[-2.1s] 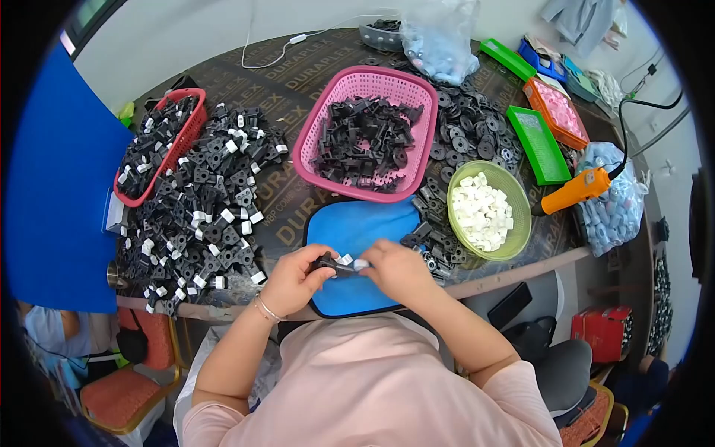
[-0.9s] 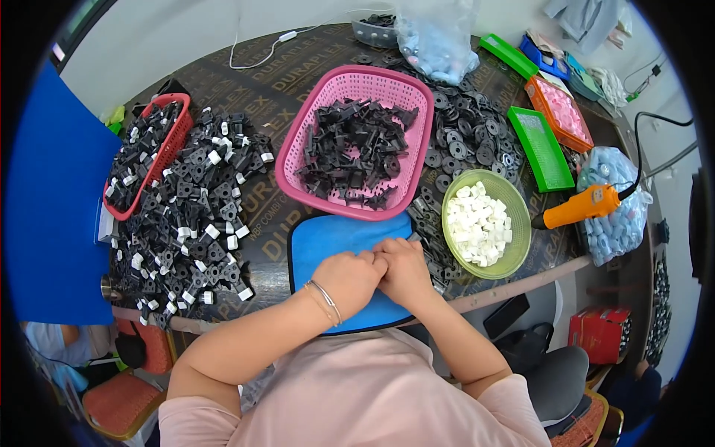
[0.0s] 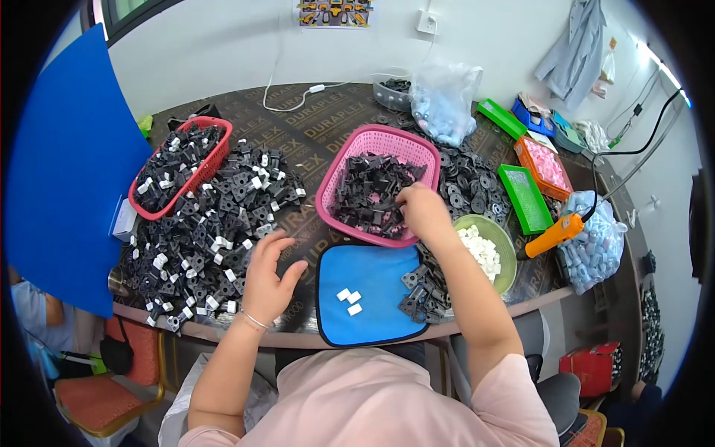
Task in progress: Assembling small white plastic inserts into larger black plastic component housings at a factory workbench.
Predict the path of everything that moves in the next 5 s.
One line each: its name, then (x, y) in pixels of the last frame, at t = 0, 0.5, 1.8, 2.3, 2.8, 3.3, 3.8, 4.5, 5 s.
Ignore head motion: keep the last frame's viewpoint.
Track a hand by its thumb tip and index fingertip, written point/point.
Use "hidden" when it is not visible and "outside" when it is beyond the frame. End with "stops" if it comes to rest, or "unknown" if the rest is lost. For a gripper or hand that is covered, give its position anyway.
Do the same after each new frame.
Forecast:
black plastic housing: (400, 202) (361, 296) (347, 288) (332, 283) (368, 291) hidden hidden hidden hidden
flat black plastic plate: (412, 278) (410, 279) (365, 287) (344, 283) hidden hidden hidden hidden hidden
small white plastic insert: (354, 297) hidden hidden (366, 297) (382, 294) hidden hidden hidden hidden
black plastic housing: hidden hidden hidden hidden hidden hidden hidden (366, 198) (346, 243)
left hand: (305, 268)/(291, 238) (366, 301)/(364, 274) (347, 295)/(353, 278) (332, 291)/(338, 274) (369, 296)/(377, 282) (377, 301)/(382, 294) (389, 301)/(388, 297) (280, 257)/(268, 221) (349, 261)/(344, 224)
right hand: (403, 211)/(399, 203) (422, 275)/(412, 266) (364, 297)/(365, 286) (371, 302)/(366, 290) (377, 304)/(371, 279) (376, 303)/(372, 281) (387, 296)/(379, 279) (372, 211)/(362, 200) (378, 247)/(370, 242)

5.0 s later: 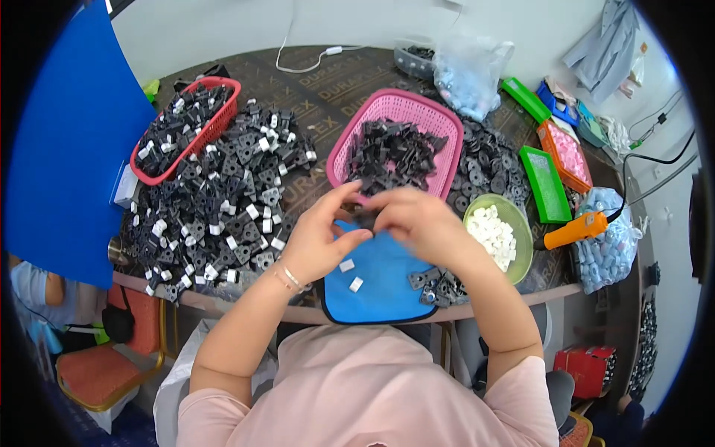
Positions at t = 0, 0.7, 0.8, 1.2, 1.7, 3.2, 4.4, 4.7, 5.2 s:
black plastic housing: (360, 215) (356, 277) (358, 280) (369, 273) (367, 271) (354, 265) hidden hidden hidden
flat black plastic plate: (421, 279) (421, 281) (421, 281) (387, 275) (377, 272) (367, 266) hidden hidden hidden
small white plastic insert: (356, 284) hidden hidden hidden hidden (386, 285) hidden hidden hidden
black plastic housing: hidden hidden hidden hidden hidden hidden hidden (383, 166) (376, 209)
left hand: (361, 235)/(359, 194) (359, 266)/(357, 257) (364, 267)/(360, 260) (355, 248)/(364, 254) (353, 253)/(366, 258) (351, 274)/(354, 254) (375, 292)/(382, 280) (276, 237)/(270, 195) (357, 233)/(357, 211)
right hand: (395, 222)/(386, 216) (431, 291)/(427, 273) (430, 290)/(426, 272) (390, 289)/(393, 266) (380, 286)/(381, 264) (389, 292)/(385, 277) (396, 284)/(391, 264) (389, 175)/(387, 170) (388, 227)/(392, 211)

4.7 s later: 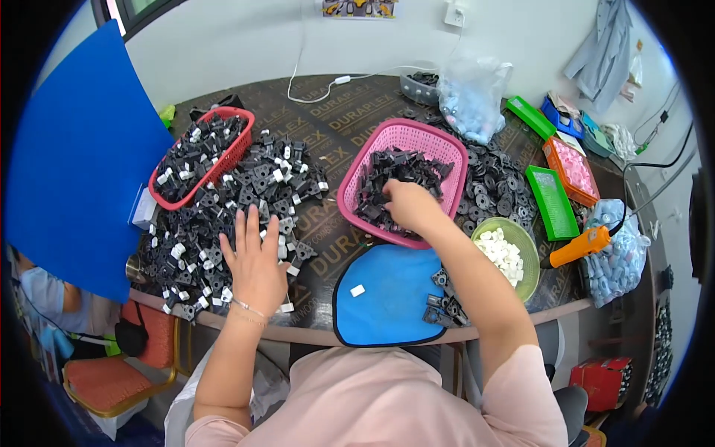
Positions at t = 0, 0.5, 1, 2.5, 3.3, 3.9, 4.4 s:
small white plastic insert: (357, 291) (357, 291) hidden hidden (391, 288) hidden hidden
black plastic housing: (387, 194) (380, 236) (377, 295) (363, 284) (380, 286) hidden hidden
flat black plastic plate: (441, 278) (441, 278) (441, 278) (378, 284) hidden hidden hidden
left hand: (286, 264)/(280, 226) (362, 260)/(362, 239) (367, 297)/(369, 282) (352, 285)/(355, 269) (374, 293)/(382, 276) (395, 298)/(399, 286) (300, 256)/(296, 225)
right hand: (392, 203)/(390, 197) (392, 253)/(395, 238) (442, 297)/(445, 288) (380, 301)/(379, 287) (390, 297)/(391, 267) (396, 293)/(392, 270) (410, 219)/(405, 208)

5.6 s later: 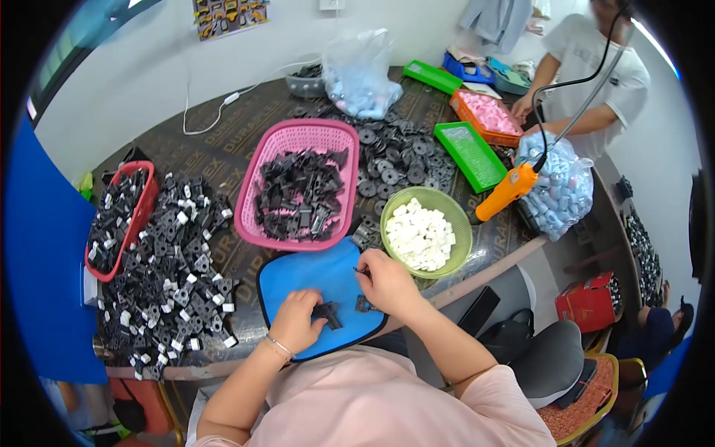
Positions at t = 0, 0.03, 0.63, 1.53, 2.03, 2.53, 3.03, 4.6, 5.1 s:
black plastic housing: (326, 314) (327, 313) (315, 296) (322, 291) (191, 269) (255, 285) (265, 291) (309, 296) (314, 299)
flat black plastic plate: (362, 272) (362, 268) (346, 286) (340, 288) (200, 264) (266, 280) (276, 287) hidden hidden
left hand: (323, 324)/(321, 301) (323, 323)/(321, 302) (304, 296)/(301, 285) (320, 296)/(321, 281) (184, 276)/(182, 263) (252, 297)/(245, 274) (262, 305)/(255, 279) (302, 307)/(305, 292) (309, 308)/(311, 302)
right hand: (365, 276)/(365, 266) (362, 275)/(363, 264) (359, 284)/(357, 273) (341, 294)/(341, 285) (367, 303)/(369, 287) (369, 223)/(368, 214) (418, 230)/(421, 219) (310, 307)/(304, 287) (309, 308)/(306, 289)

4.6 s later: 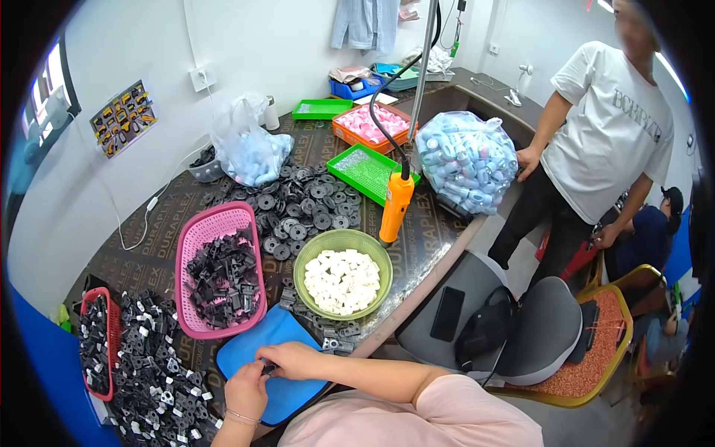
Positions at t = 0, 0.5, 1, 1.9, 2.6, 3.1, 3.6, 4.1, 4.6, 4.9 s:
flat black plastic plate: hidden hidden hidden (314, 333) (306, 330) (308, 331) (274, 335) (272, 348) (283, 377) (286, 383)
black plastic housing: hidden hidden hidden hidden (205, 267) (214, 290) (255, 341) (257, 357) (270, 384) (273, 388)
left hand: (264, 378)/(261, 365) (270, 377)/(271, 371) (275, 376)/(275, 366) (170, 371)/(150, 354) (217, 281)/(217, 271) (200, 294)/(197, 278) (252, 357)/(239, 331) (261, 377)/(243, 347) (269, 395)/(257, 373) (272, 395)/(263, 381)
right hand: (274, 375)/(261, 360) (274, 376)/(264, 361) (284, 377)/(269, 360) (326, 339)/(316, 326) (324, 330)/(309, 322) (325, 329)/(311, 322) (276, 344)/(274, 331) (274, 356)/(275, 340) (285, 383)/(282, 378) (299, 366)/(294, 357)

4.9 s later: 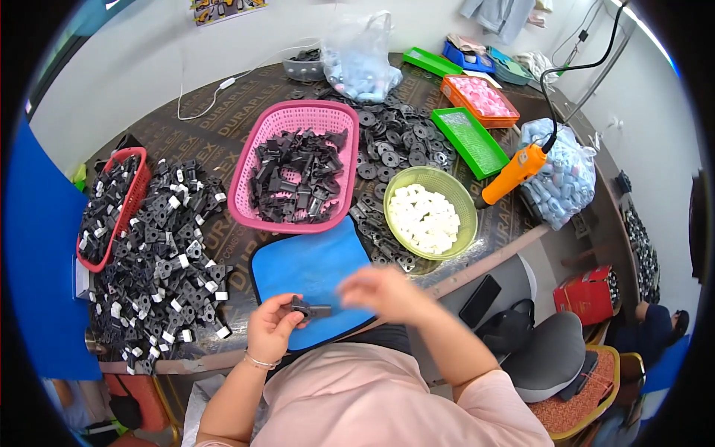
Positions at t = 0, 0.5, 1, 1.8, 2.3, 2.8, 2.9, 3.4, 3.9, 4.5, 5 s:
flat black plastic plate: (320, 308) (317, 290) (312, 286) hidden hidden hidden hidden hidden hidden hidden hidden
black plastic housing: (304, 310) (302, 292) (299, 290) hidden hidden hidden hidden hidden hidden hidden hidden
small white plastic insert: hidden (412, 211) (327, 290) hidden hidden hidden hidden hidden hidden hidden hidden
black plastic housing: hidden hidden hidden hidden hidden (329, 162) (326, 160) (299, 288) (276, 294) (277, 277) (287, 293)
small black plastic piece: hidden hidden hidden hidden hidden hidden hidden (309, 209) (367, 132) hidden hidden
black plastic housing: hidden hidden hidden hidden hidden hidden hidden hidden hidden (321, 186) (323, 300)
left hand: (300, 317)/(296, 298) (299, 300)/(293, 280) (298, 299)/(296, 282) (335, 301)/(334, 288) (324, 295)/(326, 284) (179, 275)/(157, 244) (191, 272)/(171, 242) (302, 284)/(303, 264) (276, 294)/(273, 280) (253, 271)/(268, 262) (272, 296)/(274, 287)
right hand: (348, 293)/(345, 283) (409, 223)/(414, 208) (327, 297)/(326, 284) (333, 294)/(332, 287) (349, 278)/(340, 266) (338, 164)/(335, 158) (337, 157)/(337, 155) (321, 223)/(317, 212) (376, 132)/(371, 126) (327, 186)/(323, 174) (329, 295)/(315, 291)

